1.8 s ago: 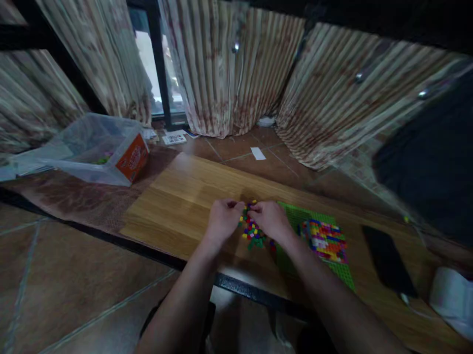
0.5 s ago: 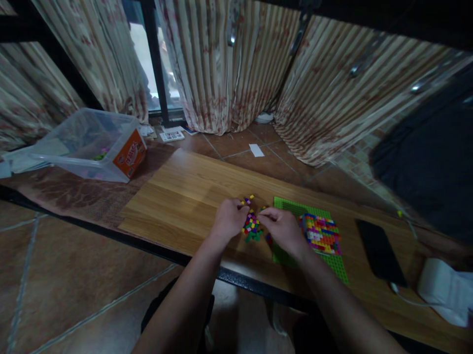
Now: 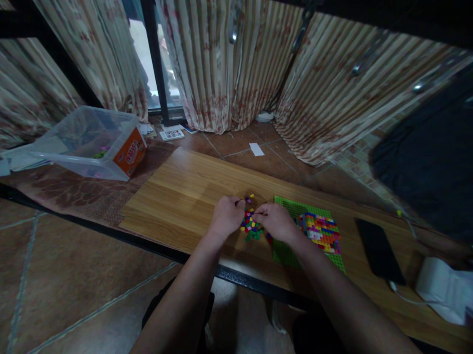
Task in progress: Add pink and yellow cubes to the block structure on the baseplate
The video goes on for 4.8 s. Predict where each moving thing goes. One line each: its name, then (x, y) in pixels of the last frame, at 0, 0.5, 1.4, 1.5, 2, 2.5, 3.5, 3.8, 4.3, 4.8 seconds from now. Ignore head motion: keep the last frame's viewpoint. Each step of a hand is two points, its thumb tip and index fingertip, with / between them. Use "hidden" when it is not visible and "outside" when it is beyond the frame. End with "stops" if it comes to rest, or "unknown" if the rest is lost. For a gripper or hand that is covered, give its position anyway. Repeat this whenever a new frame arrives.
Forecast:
handful of pink cubes: hidden hidden hidden hidden (252, 212) (270, 217) (295, 221) (256, 207) (282, 220) (312, 243)
left hand: (242, 203)/(243, 215) (243, 200)/(241, 214) (244, 201)/(247, 212) (245, 201)/(247, 212) (250, 196)/(260, 205) (267, 203)/(273, 200) (287, 207)/(303, 200) (243, 191)/(261, 187) (263, 196)/(291, 200) (299, 215)/(325, 221)
right hand: (254, 217)/(252, 220) (255, 221)/(251, 222) (257, 221)/(256, 224) (257, 221)/(255, 222) (258, 218)/(253, 215) (289, 195)/(283, 191) (306, 235)/(300, 233) (278, 236)/(270, 238) (301, 230)/(294, 222) (323, 247)/(309, 243)

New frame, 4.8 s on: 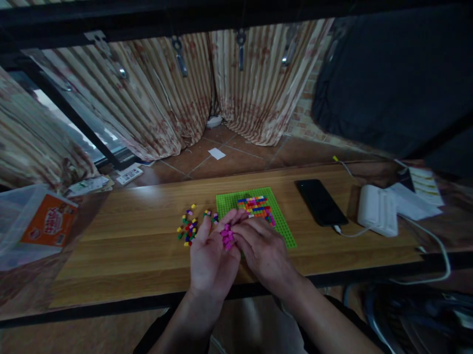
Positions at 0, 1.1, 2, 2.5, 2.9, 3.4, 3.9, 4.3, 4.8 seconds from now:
handful of pink cubes: (228, 237) (221, 223) (231, 222) (246, 225) (227, 221) (218, 221) stops
pink cube: hidden hidden hidden hidden (283, 208) (271, 213) (272, 212) (270, 208) (269, 207)
left hand: (211, 216)/(233, 211) (210, 206)/(223, 206) (217, 203)/(240, 202) (223, 203)/(254, 201) (211, 202)/(235, 198) (210, 204)/(223, 203) stops
right hand: (235, 236)/(227, 238) (269, 212)/(267, 213) (285, 201)/(287, 204) (258, 224)/(251, 216) (281, 209)/(280, 210) (273, 214)/(269, 211) (273, 212)/(272, 206) (269, 206)/(268, 207) (269, 206)/(266, 207)

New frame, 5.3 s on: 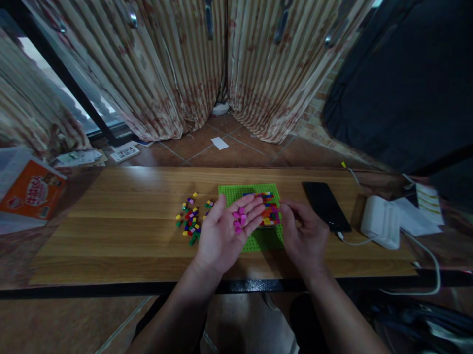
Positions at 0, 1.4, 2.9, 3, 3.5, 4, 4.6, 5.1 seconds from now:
handful of pink cubes: (239, 219) (223, 216) (238, 220) (243, 222) (251, 232) (237, 226) (232, 221) (230, 221)
pink cube: hidden hidden hidden hidden hidden (293, 211) (277, 212) (274, 212)
left hand: (224, 194)/(254, 197) (212, 194)/(228, 197) (225, 194)/(252, 198) (227, 194)/(257, 198) (242, 200)/(271, 206) (232, 197)/(256, 203) (226, 197)/(246, 200) (225, 196)/(244, 200)
right hand: (284, 207)/(278, 206) (274, 216)/(270, 214) (289, 206)/(285, 205) (284, 212)/(278, 209) (257, 226)/(250, 220) (290, 211)/(291, 211) (281, 216)/(280, 214) (275, 217)/(279, 211)

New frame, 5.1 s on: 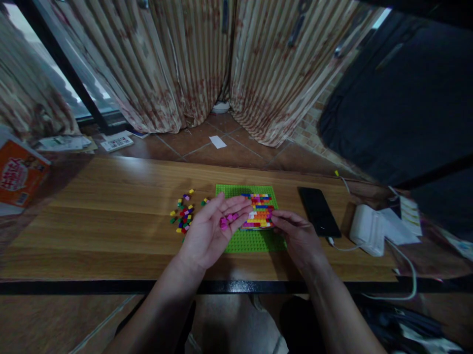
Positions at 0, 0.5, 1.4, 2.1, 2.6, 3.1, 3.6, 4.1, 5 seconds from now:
handful of pink cubes: (228, 220) (231, 222) (240, 229) (228, 221) (227, 222) (232, 225) (234, 224) (245, 233) (221, 222)
pink cube: hidden hidden (262, 222) (277, 217) (274, 216) (271, 215) (271, 214) hidden hidden
pink cube: hidden hidden hidden hidden hidden hidden hidden (249, 225) (273, 217)
left hand: (224, 195)/(243, 200) (226, 196)/(246, 200) (234, 197)/(260, 205) (223, 191)/(246, 198) (223, 192)/(247, 199) (229, 195)/(252, 201) (229, 195)/(254, 201) (232, 196)/(265, 203) (217, 194)/(234, 198)
right hand: (272, 219)/(275, 214) (271, 216)/(275, 213) (265, 225)/(262, 224) (279, 218)/(278, 215) (276, 216)/(277, 215) (273, 214)/(276, 216) (276, 212)/(278, 215) (253, 232)/(245, 221) (278, 220)/(272, 216)

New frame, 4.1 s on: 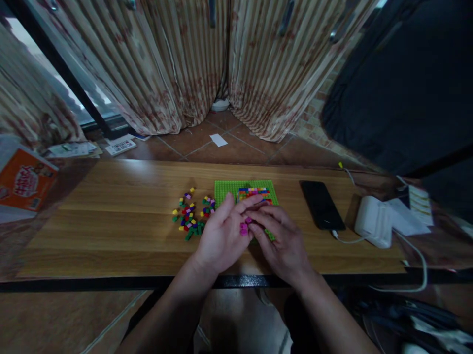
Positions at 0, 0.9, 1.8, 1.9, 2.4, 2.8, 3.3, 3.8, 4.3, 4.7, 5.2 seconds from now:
green baseplate with multicolored block structure: (251, 196) (251, 196) (251, 196) (251, 196) (251, 210) (248, 207) (246, 202) stops
handful of pink cubes: (245, 228) (221, 218) (222, 219) (223, 220) (224, 220) (226, 222) (229, 220) (237, 224) hidden hidden hidden
pink cube: (249, 220) (274, 212) (272, 210) (272, 210) (270, 210) (267, 209) hidden hidden hidden hidden hidden
pink cube: hidden hidden hidden hidden hidden hidden hidden hidden (283, 205) (265, 207) (264, 205)
left hand: (230, 193)/(263, 198) (216, 191)/(233, 194) (220, 193)/(235, 196) (221, 193)/(236, 196) (221, 194)/(237, 196) (226, 195)/(239, 199) (219, 190)/(243, 193) (226, 192)/(255, 196) (210, 189)/(228, 191) (232, 197)/(244, 203) (265, 218)/(270, 221)
right hand: (253, 227)/(244, 216) (279, 214)/(273, 211) (273, 214)/(277, 209) (273, 213)/(277, 209) (271, 213)/(275, 209) (268, 211)/(271, 208) (278, 211)/(281, 210) (240, 231)/(237, 228) (287, 208)/(282, 202) (271, 213)/(265, 208) (268, 211)/(265, 208)

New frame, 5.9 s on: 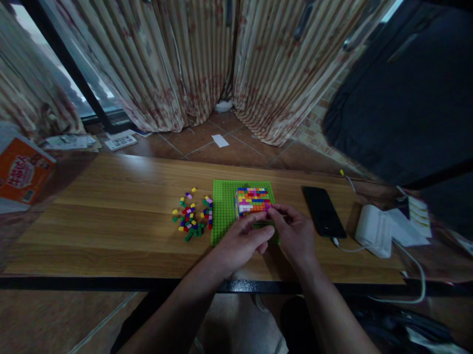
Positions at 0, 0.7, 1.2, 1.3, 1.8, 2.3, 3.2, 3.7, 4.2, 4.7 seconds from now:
green baseplate with multicolored block structure: (248, 205) (248, 205) (248, 205) (248, 205) (248, 205) (248, 205) (249, 208) (249, 208) (256, 208) (260, 209)
pink cube: hidden hidden (245, 231) (244, 232) (276, 222) (273, 215) (273, 212) (273, 212) (283, 207) (283, 207)
left hand: (275, 227)/(277, 218) (255, 209)/(264, 213) (236, 197)/(264, 202) (238, 198)/(267, 202) (235, 203)/(231, 202) (246, 214)/(243, 208) (249, 215)/(244, 210) (249, 217)/(244, 210) (264, 227)/(261, 215) (203, 196)/(204, 192)
right hand: (270, 208)/(269, 207) (289, 207)/(282, 210) (245, 237)/(240, 227) (245, 236)/(241, 231) (277, 221)/(278, 220) (278, 219)/(272, 214) (275, 213)/(272, 212) (276, 213)/(273, 211) (289, 206)/(283, 209) (237, 230)/(233, 227)

